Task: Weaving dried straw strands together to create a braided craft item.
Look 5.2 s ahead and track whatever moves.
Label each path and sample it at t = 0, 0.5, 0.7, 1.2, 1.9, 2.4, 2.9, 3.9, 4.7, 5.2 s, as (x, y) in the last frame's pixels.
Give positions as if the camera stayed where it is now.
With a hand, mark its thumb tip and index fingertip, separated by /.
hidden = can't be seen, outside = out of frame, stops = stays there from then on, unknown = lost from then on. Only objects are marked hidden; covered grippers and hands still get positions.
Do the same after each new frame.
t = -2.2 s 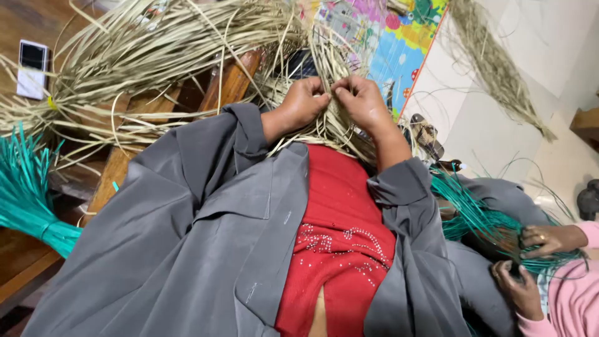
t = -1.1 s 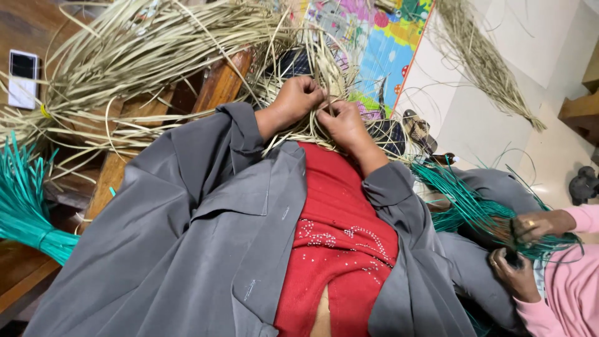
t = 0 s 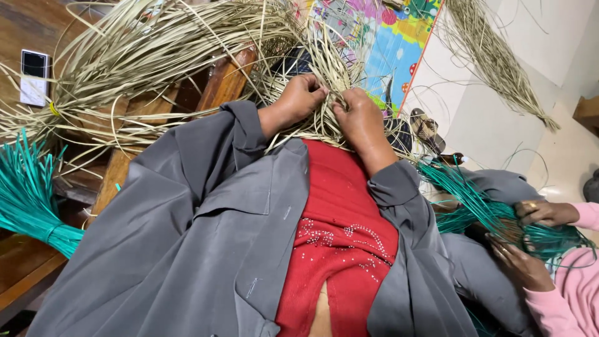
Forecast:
right hand: (334, 109)/(341, 104) (331, 104)/(334, 110) (331, 111)/(330, 106) (331, 94)/(325, 83) (335, 83)/(328, 73) (330, 84)/(328, 85) (333, 80)/(334, 80) (325, 112)/(326, 108) (335, 106)/(339, 104) (331, 105)/(331, 113)

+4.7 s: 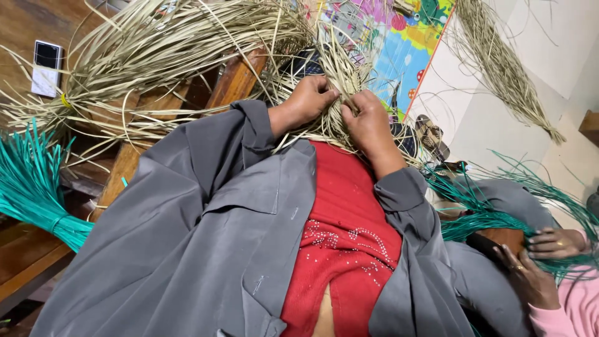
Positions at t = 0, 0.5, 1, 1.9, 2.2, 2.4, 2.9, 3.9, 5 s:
right hand: (343, 108)/(347, 107) (338, 108)/(338, 115) (343, 99)/(341, 92) (341, 95)/(337, 91) (343, 90)/(339, 86) (339, 90)/(335, 87) (337, 115)/(340, 110) (335, 118)/(347, 116) (339, 94)/(334, 88)

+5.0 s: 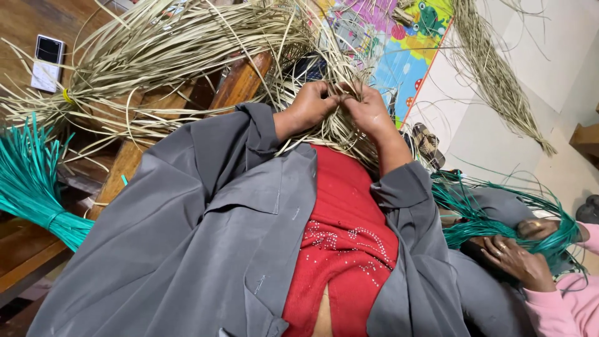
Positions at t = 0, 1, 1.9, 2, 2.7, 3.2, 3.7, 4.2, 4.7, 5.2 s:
partly woven straw piece with loose strands: (343, 99) (339, 103) (351, 101) (352, 97) (359, 91) (356, 91) (362, 88) (359, 93) (358, 91) (364, 85)
left hand: (337, 101)/(335, 102) (341, 102)/(339, 104) (343, 84)/(341, 85) (341, 77)/(339, 79) (346, 89)/(344, 88) (336, 69)/(332, 73) (346, 81)/(335, 80) (349, 97)/(347, 91) (351, 100)/(353, 94) (352, 105)/(341, 106)

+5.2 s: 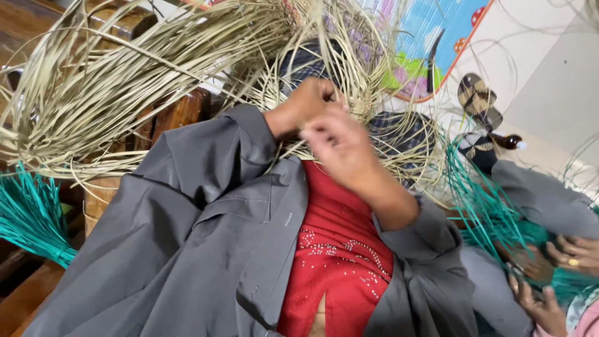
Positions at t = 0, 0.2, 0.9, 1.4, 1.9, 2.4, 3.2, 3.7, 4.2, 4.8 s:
partly woven straw piece with loose strands: (352, 98) (362, 106) (356, 90) (344, 89) (339, 87) (336, 89) (326, 93) (329, 99) (334, 93) (336, 98)
left hand: (346, 111)/(333, 112) (346, 106)/(335, 110) (323, 101)/(318, 100) (310, 92)/(306, 99) (303, 92)/(303, 100) (311, 102)/(311, 106) (314, 108)/(312, 112) (315, 106)/(314, 109) stops
right hand: (304, 131)/(307, 130) (260, 147)/(261, 141) (330, 122)/(342, 103) (336, 134)/(335, 121) (314, 121)/(323, 96) (329, 103)/(320, 97) (313, 98)/(313, 97) (328, 89)/(331, 88) (319, 137)/(327, 139) (406, 145)/(414, 149)

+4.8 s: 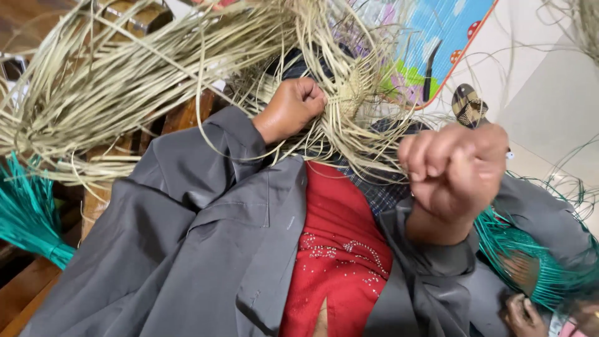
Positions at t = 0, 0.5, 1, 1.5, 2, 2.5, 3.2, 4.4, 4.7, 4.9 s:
left hand: (324, 101)/(321, 106) (334, 110)/(334, 113) (338, 113)/(338, 116) (337, 112)/(337, 116) (336, 114)/(336, 117) (334, 111)/(335, 114) (333, 108)/(337, 109) (329, 106)/(328, 111) (327, 102)/(330, 103) (328, 106)/(332, 105)
right hand: (425, 156)/(431, 160) (347, 126)/(341, 123) (345, 120)/(346, 120) (347, 129)/(341, 125) (335, 118)/(341, 122) (340, 119)/(342, 121) (343, 125)/(342, 128) (390, 86)/(394, 61) (340, 124)/(334, 122) (351, 105)/(342, 98)

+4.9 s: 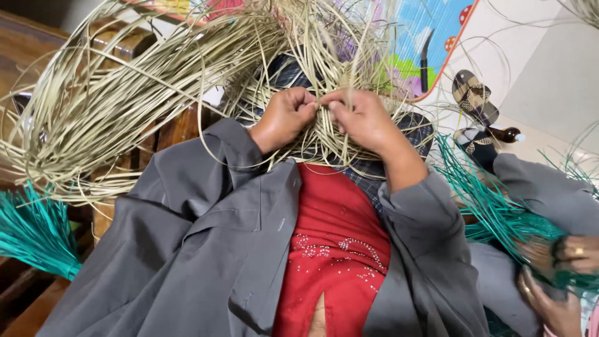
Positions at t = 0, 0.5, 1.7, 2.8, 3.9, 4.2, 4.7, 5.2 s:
left hand: (316, 108)/(320, 107) (314, 108)/(318, 107) (316, 108)/(318, 107) (313, 105)/(316, 107) (317, 113)/(313, 118) (319, 112)/(316, 114) stops
right hand: (336, 104)/(327, 98) (323, 97)/(323, 94) (323, 107)/(320, 101) (347, 124)/(348, 123) (365, 98)/(354, 74) (337, 110)/(332, 105) (330, 101)/(330, 95) (328, 101)/(327, 99)

